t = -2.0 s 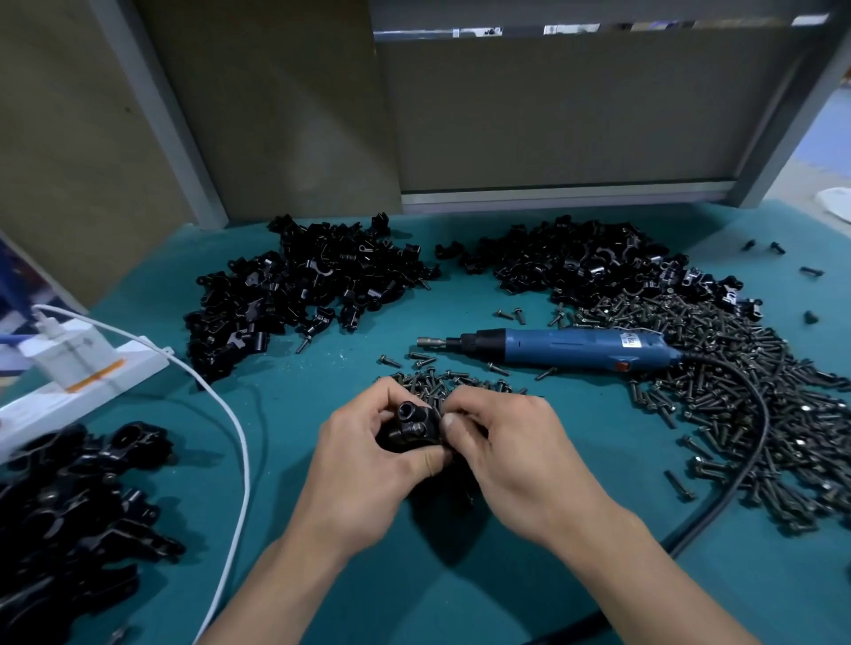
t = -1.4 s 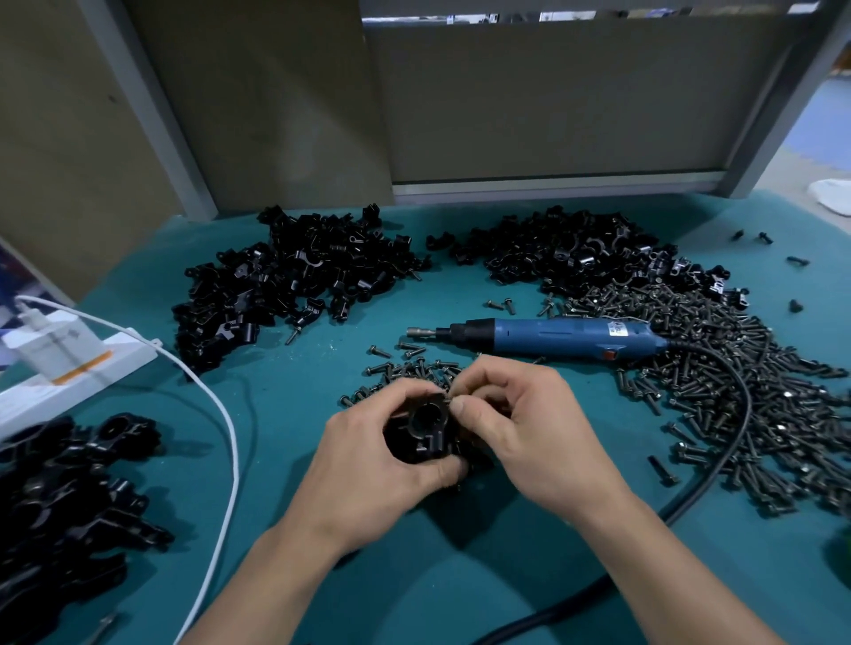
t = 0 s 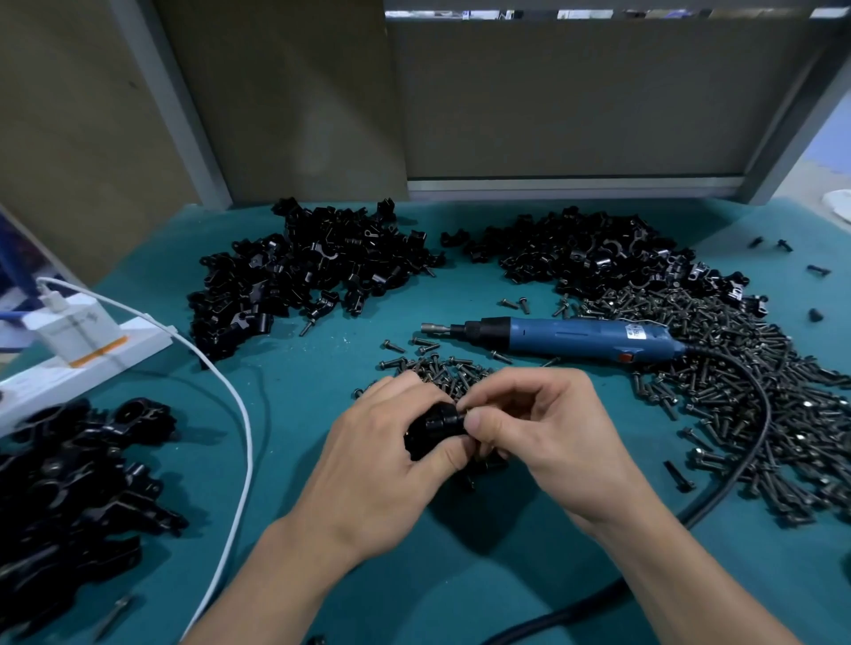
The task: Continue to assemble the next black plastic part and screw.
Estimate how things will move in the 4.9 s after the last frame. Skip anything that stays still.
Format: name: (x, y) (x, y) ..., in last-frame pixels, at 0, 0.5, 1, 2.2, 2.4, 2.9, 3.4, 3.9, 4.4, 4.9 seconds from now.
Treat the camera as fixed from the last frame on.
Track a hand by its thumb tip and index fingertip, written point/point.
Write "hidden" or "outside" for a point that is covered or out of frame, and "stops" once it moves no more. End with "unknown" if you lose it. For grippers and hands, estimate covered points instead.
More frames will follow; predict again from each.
black plastic clamp: (432, 428) (361, 391) (365, 389) (429, 416) (428, 415) (437, 421) (432, 416) (435, 417) (441, 421) (434, 410)
dark metal screw: (457, 419) (507, 405) hidden hidden hidden hidden hidden hidden hidden hidden
dark metal screw: hidden hidden (484, 441) (464, 408) (462, 407) (465, 413) (462, 409) (465, 411) (469, 415) (464, 406)
left hand: (477, 432)/(457, 430) (384, 375)/(385, 398) (380, 361)/(395, 379) (463, 418)/(461, 393) (462, 417)/(458, 395) (469, 425)/(466, 408) (463, 418)/(462, 402) (462, 425)/(465, 404) (470, 427)/(473, 407) (463, 410)/(456, 395)
right hand: (461, 421)/(462, 414) (512, 403)/(503, 409) (494, 437)/(478, 436) (475, 417)/(469, 402) (468, 413)/(466, 405) (458, 416)/(465, 422) (469, 406)/(478, 420) (469, 380)/(477, 429) (466, 397)/(496, 440) (500, 348)/(498, 392)

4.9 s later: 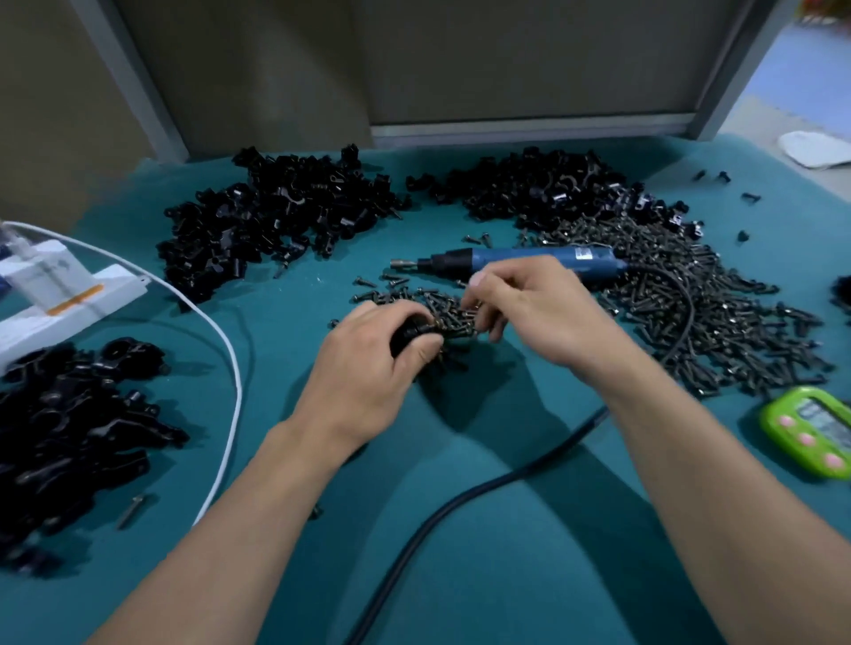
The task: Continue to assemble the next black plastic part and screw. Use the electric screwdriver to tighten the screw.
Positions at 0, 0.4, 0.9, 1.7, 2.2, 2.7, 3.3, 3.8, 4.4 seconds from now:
blue electric screwdriver: (519, 261) (519, 261) (519, 261) (530, 273) (494, 251) (503, 282) (496, 270) (536, 234) (564, 231)
black plastic clamp: (411, 332) (472, 381) (504, 411) (393, 317) (413, 332) (425, 332) (414, 354) (386, 307) (388, 313)
dark metal screw: (437, 327) (501, 380) (532, 410) hidden hidden hidden hidden hidden (417, 302)
dark metal screw: hidden (681, 532) (644, 492) hidden hidden hidden hidden hidden hidden
left hand: (437, 330)/(431, 319) (507, 388)/(494, 374) (543, 415)/(530, 408) (413, 302)/(416, 306) (446, 329)/(396, 235) (460, 331)/(439, 277) (440, 325)/(438, 292) (428, 297)/(408, 267) (437, 322)/(416, 290)
right hand: (469, 273)/(467, 313) (680, 490)/(682, 480) (658, 500)/(648, 502) (531, 291)/(524, 251) (515, 249)/(486, 226) (528, 293)/(528, 231) (469, 275)/(455, 219) (523, 191)/(531, 202) (545, 195)/(555, 191)

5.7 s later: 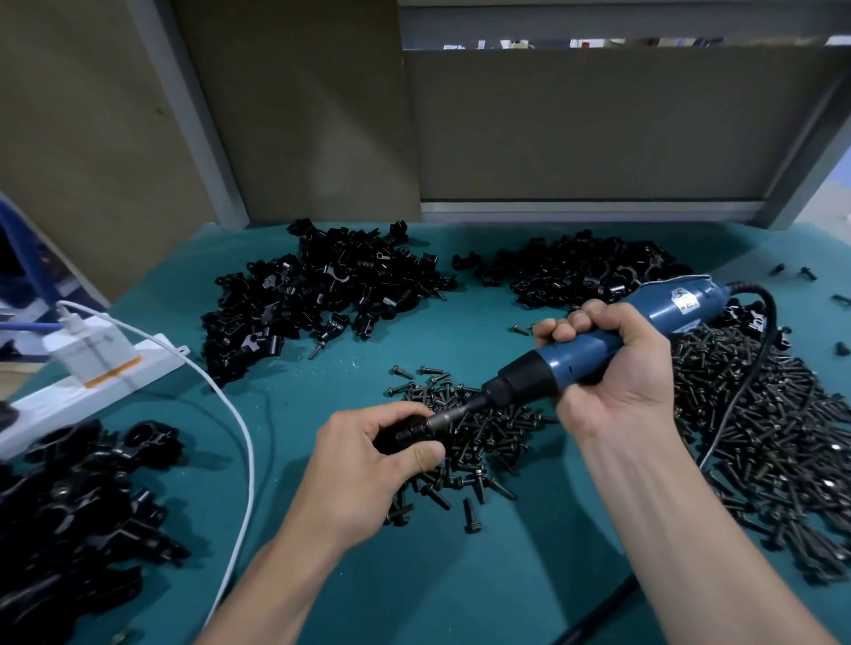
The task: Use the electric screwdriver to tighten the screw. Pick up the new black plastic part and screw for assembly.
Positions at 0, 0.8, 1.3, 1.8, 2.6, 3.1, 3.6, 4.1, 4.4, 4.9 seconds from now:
blue electric screwdriver: (592, 348) (585, 353) (598, 340) (555, 354) (356, 432) (392, 431) (534, 406) (541, 417) (524, 446) (524, 446)
black plastic clamp: (402, 434) (398, 438) (401, 431) (322, 386) (99, 512) hidden hidden hidden hidden hidden
black plastic clamp half: hidden hidden hidden hidden hidden hidden hidden (369, 330) (394, 340) (425, 353)
left hand: (450, 444)/(443, 416) (442, 451)/(443, 423) (458, 438)/(444, 416) (332, 352)/(348, 372) (109, 521)/(135, 482) (295, 362)/(264, 297) (328, 323)/(330, 317) (363, 339)/(368, 327) (389, 362)/(395, 338) (361, 331)/(373, 318)
right hand: (575, 309)/(593, 313) (567, 315)/(585, 318) (586, 306)/(594, 290) (559, 313)/(543, 322) (362, 371)/(364, 392) (390, 373)/(384, 398) (553, 346)/(534, 394) (550, 364)/(572, 407) (456, 361)/(452, 322) (430, 361)/(423, 338)

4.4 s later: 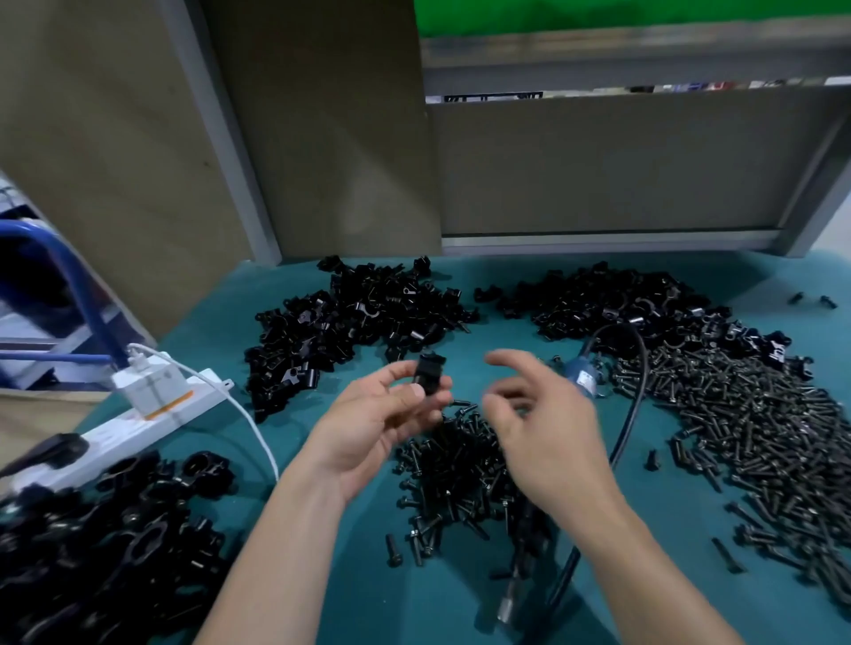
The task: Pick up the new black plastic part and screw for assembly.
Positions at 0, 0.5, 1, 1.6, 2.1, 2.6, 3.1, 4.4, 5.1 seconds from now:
black plastic clamp half: (428, 374) (458, 386) (475, 378) (477, 406) (495, 407) (541, 418) hidden (487, 415) (478, 413)
black plastic clamp half: hidden hidden hidden (463, 386) (481, 412) (444, 413) (440, 414) (466, 453) (468, 433)
left hand: (425, 394)/(428, 371) (395, 364)/(406, 351) (391, 352)/(384, 337) (454, 408)/(469, 389) (505, 465)/(523, 389) (428, 396)/(468, 391) (437, 372)/(451, 393) (475, 442)/(503, 418) (464, 400)/(498, 407)
right hand: (487, 393)/(483, 358) (462, 394)/(456, 372) (479, 393)/(472, 365) (481, 376)/(468, 422) (473, 415)/(472, 421) (558, 423)/(537, 379) (449, 428)/(450, 444) (501, 411)/(494, 404) (471, 428)/(483, 408)

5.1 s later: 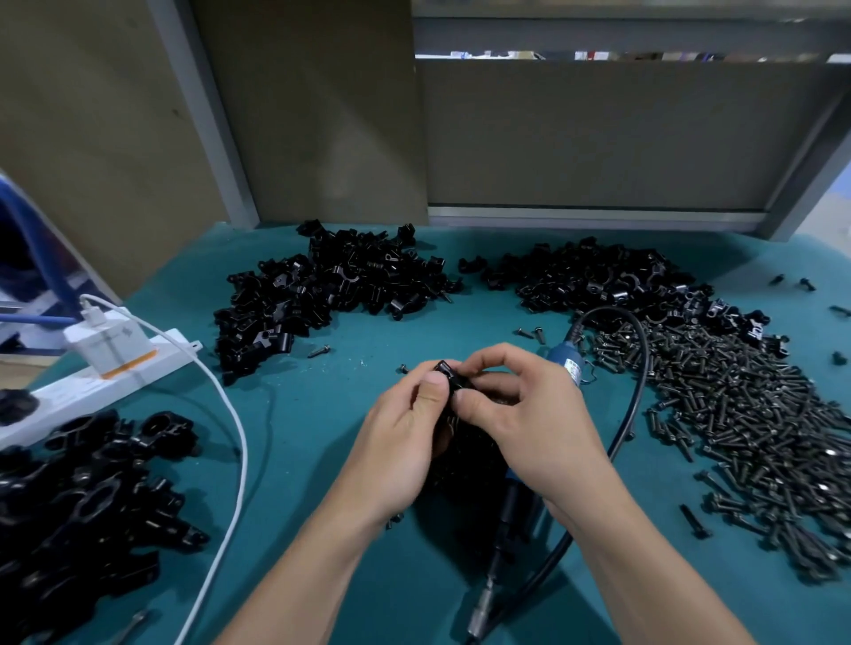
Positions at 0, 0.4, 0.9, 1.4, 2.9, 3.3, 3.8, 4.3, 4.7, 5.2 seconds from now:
black plastic clamp half: (453, 379) (442, 373) (376, 365) (391, 372) (447, 402) (446, 398) (456, 385) (471, 375) (452, 386) (451, 402)
black plastic clamp half: (441, 399) (430, 384) (359, 378) (375, 383) (427, 411) (432, 413) (428, 401) (406, 394) (423, 398) (429, 410)
dark metal screw: hidden hidden hidden (468, 437) (460, 393) (456, 397) (468, 385) (481, 373) (460, 388) (460, 390)
left hand: (439, 365)/(474, 374) (435, 368)/(457, 361) (354, 347)/(375, 345) (367, 349)/(389, 352) (466, 410)/(478, 381) (462, 411)/(488, 393) (450, 402)/(463, 380) (433, 400)/(441, 368) (453, 404)/(461, 371) (469, 414)/(477, 375)
right hand: (445, 395)/(458, 373) (437, 398)/(443, 361) (462, 438)/(457, 438) (496, 435)/(463, 432) (457, 398)/(465, 391) (454, 398)/(458, 393) (459, 388)/(466, 384) (485, 378)/(481, 371) (453, 395)/(460, 389) (465, 369)/(500, 426)

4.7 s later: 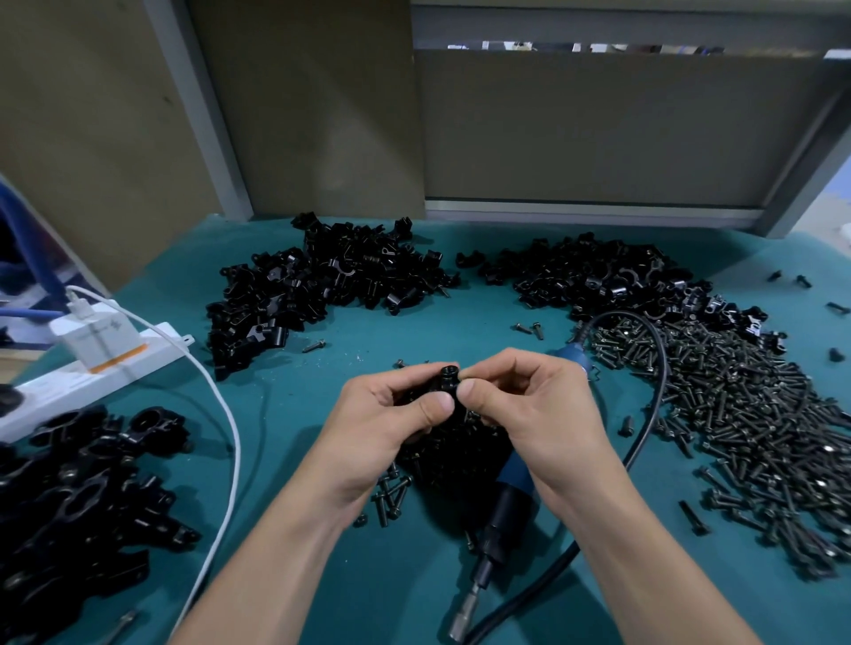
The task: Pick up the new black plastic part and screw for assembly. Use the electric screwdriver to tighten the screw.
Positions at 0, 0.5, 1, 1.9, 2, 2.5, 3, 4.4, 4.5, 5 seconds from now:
blue electric screwdriver: (521, 467) (521, 467) (521, 467) (521, 467) (521, 467) (538, 457) (580, 360) (607, 320) (604, 320) (598, 322)
black plastic clamp half: (451, 380) (449, 397) (441, 385) (440, 371) (424, 371) (419, 384) (404, 387) (419, 398) (415, 397) (407, 399)
black plastic clamp half: (422, 392) (427, 405) (419, 396) (421, 381) (406, 382) (406, 392) (394, 396) (410, 408) (405, 406) (398, 408)
dark metal screw: (459, 383) (459, 385) (459, 386) (464, 372) (442, 366) (439, 378) hidden hidden hidden hidden
left hand: (452, 399)/(460, 365) (468, 409)/(477, 369) (458, 403)/(469, 374) (460, 389)/(468, 368) (437, 378)/(443, 363) (459, 389)/(446, 377) (435, 384)/(432, 379) (443, 422)/(421, 432) (440, 421)/(413, 428) (430, 420)/(414, 421)
right hand: (451, 390)/(459, 384) (464, 364)/(500, 422) (466, 387)/(466, 399) (480, 343)/(479, 403) (522, 347)/(530, 391) (507, 439)/(545, 455) (540, 334)/(544, 331) (553, 301)/(580, 293) (550, 301)/(580, 295) (540, 303)/(571, 296)

